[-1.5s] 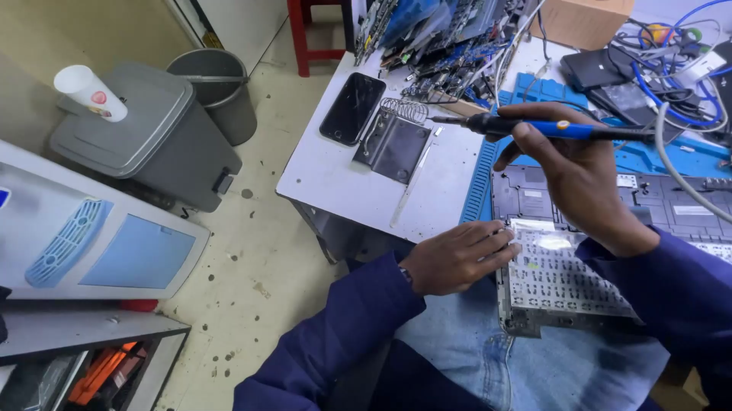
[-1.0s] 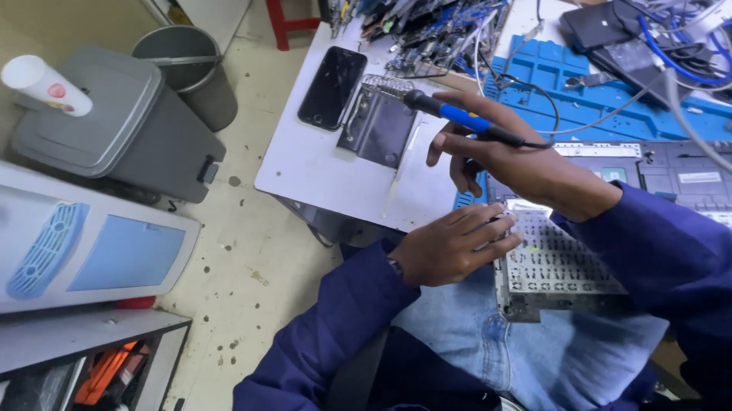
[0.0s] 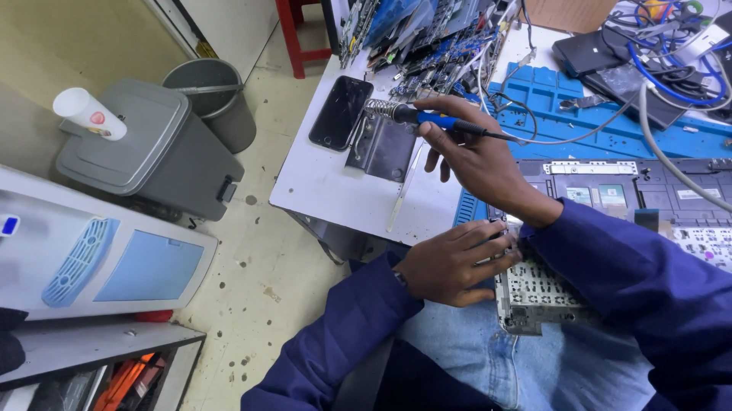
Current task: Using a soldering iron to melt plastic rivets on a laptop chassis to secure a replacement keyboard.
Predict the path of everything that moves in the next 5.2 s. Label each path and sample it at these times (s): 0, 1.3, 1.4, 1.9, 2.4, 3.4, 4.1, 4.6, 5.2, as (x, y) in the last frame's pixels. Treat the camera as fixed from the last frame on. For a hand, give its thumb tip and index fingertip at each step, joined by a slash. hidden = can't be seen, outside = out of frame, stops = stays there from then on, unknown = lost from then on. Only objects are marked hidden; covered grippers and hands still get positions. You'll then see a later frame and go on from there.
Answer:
clear plastic keyboard film: (629, 263) (673, 238) (654, 206) (614, 173) (591, 167) (567, 175) hidden hidden hidden
left hand: (496, 296)/(518, 258) (550, 256)/(562, 208) (538, 238)/(543, 199) (496, 208)/(507, 201) (488, 204)/(503, 194) (494, 194)/(499, 192) (480, 192)/(474, 200) (475, 191)/(472, 206) (476, 193)/(473, 208)
right hand: (421, 130)/(414, 105) (572, 299)/(554, 264) (569, 264)/(559, 232) (538, 232)/(528, 210) (537, 223)/(525, 210) (538, 223)/(522, 215) (525, 237)/(522, 219) (533, 245)/(525, 221) unknown

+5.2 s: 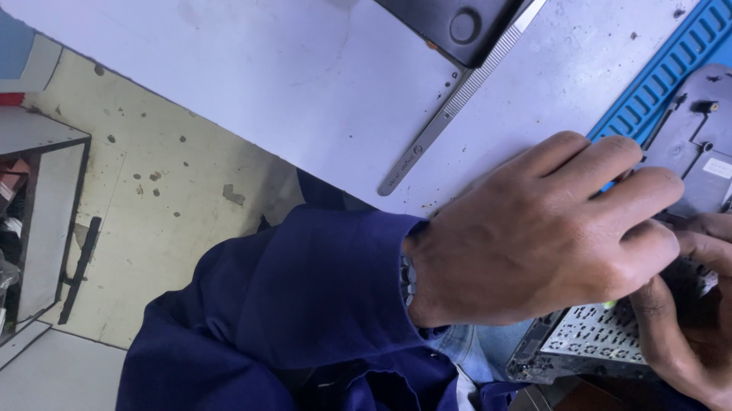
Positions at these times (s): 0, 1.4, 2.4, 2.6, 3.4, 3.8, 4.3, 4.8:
metal tweezers: (460, 97) (460, 97) outside outside outside outside outside outside
left hand: (656, 197)/(623, 232) (533, 188)/(528, 181) outside outside (706, 372)/(703, 337) (692, 369)/(685, 327) (673, 377)/(668, 316) (667, 387)/(662, 313)

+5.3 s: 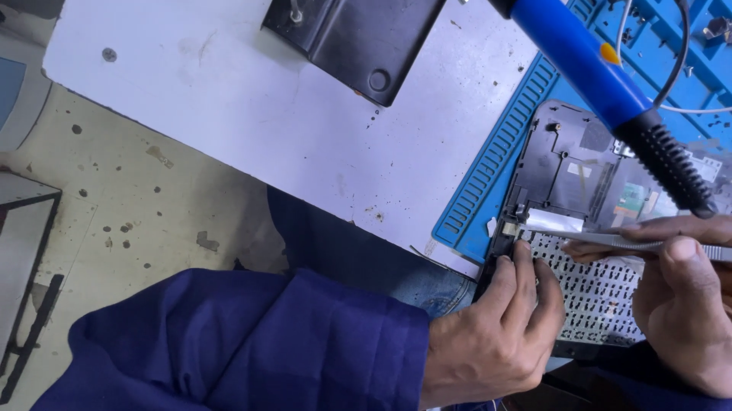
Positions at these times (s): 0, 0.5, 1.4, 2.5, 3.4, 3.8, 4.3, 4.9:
metal tweezers: (635, 243) (634, 257) (640, 324) (605, 153) stops
clear plastic keyboard film: (669, 200) (675, 206) (722, 222) outside (696, 219) (683, 229) (672, 225) (655, 233)
left hand: (550, 322)/(546, 277) (557, 370)/(550, 262) (577, 355)/(563, 272) (563, 302)/(574, 264) (577, 271)/(569, 241) (584, 272)/(569, 240) (561, 260)/(550, 247) (550, 268)/(543, 252)
right hand: (674, 235)/(630, 233) (662, 252)/(630, 239) (603, 294)/(600, 254) (581, 276)/(570, 251) (559, 277)/(547, 244) (557, 287)/(546, 243) (570, 290)/(547, 244) (543, 292)/(545, 276)

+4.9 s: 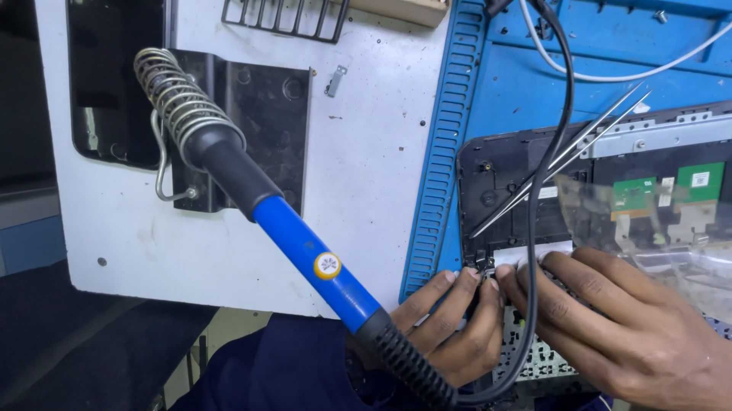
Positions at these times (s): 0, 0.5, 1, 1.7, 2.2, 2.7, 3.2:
clear plastic keyboard film: (663, 234) (657, 221) (665, 246) (658, 247) (730, 266) (712, 385) (725, 410)
left hand: (504, 326)/(500, 305) (497, 318)/(496, 307) (497, 334)/(507, 299) (500, 339)/(502, 298) (508, 374)/(515, 341) (460, 394)/(485, 371) (479, 406)/(476, 374)
right hand: (532, 332)/(536, 310) (531, 330)/(512, 286) (530, 323)/(533, 301) (528, 325)/(516, 292) (527, 336)/(522, 301) outside/(538, 384) outside

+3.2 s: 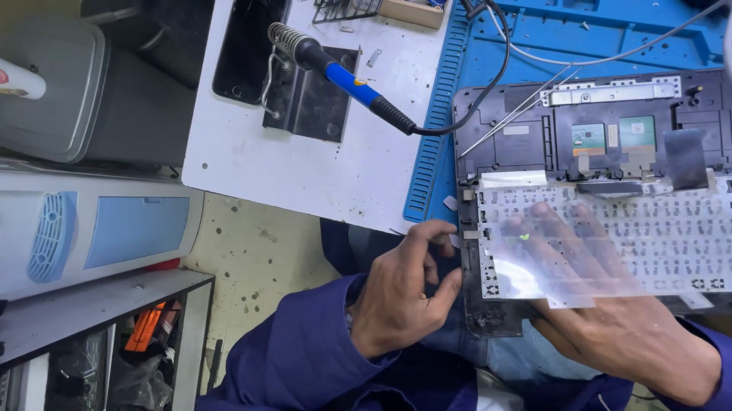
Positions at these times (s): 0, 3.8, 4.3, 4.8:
laptop chassis with keyboard: (635, 200) (608, 241) (600, 248) (599, 247)
clear plastic keyboard film: (623, 243) hidden (589, 312) (580, 308)
left hand: (454, 273)/(449, 230) (469, 256)/(471, 209) stops

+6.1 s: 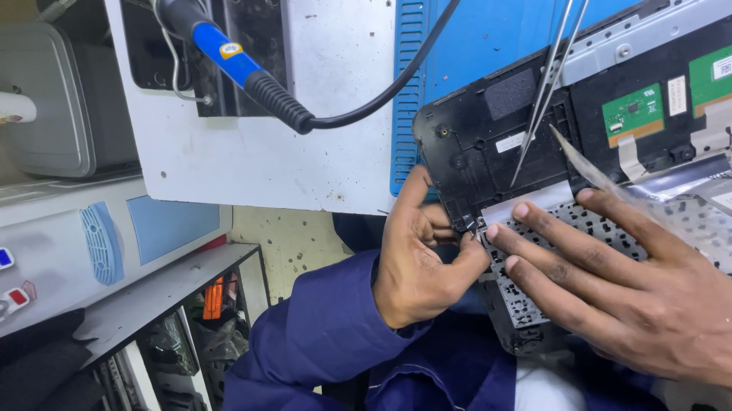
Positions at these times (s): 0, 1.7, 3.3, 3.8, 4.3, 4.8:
laptop chassis with keyboard: (672, 186) (667, 153) (655, 168) (646, 189) (661, 177) (695, 170)
clear plastic keyboard film: (652, 205) (637, 223) (630, 254) (617, 264) (604, 225) (637, 260)
left hand: (479, 237)/(473, 181) (430, 197)/(401, 122) (438, 258)/(461, 228) (430, 246)/(443, 224) (424, 266)/(445, 239) (431, 279)/(435, 264)
right hand: (549, 306)/(507, 256) (587, 234)/(534, 196) (567, 230)/(510, 207) (542, 319)/(503, 233) (541, 288)/(486, 221) outside/(575, 375)

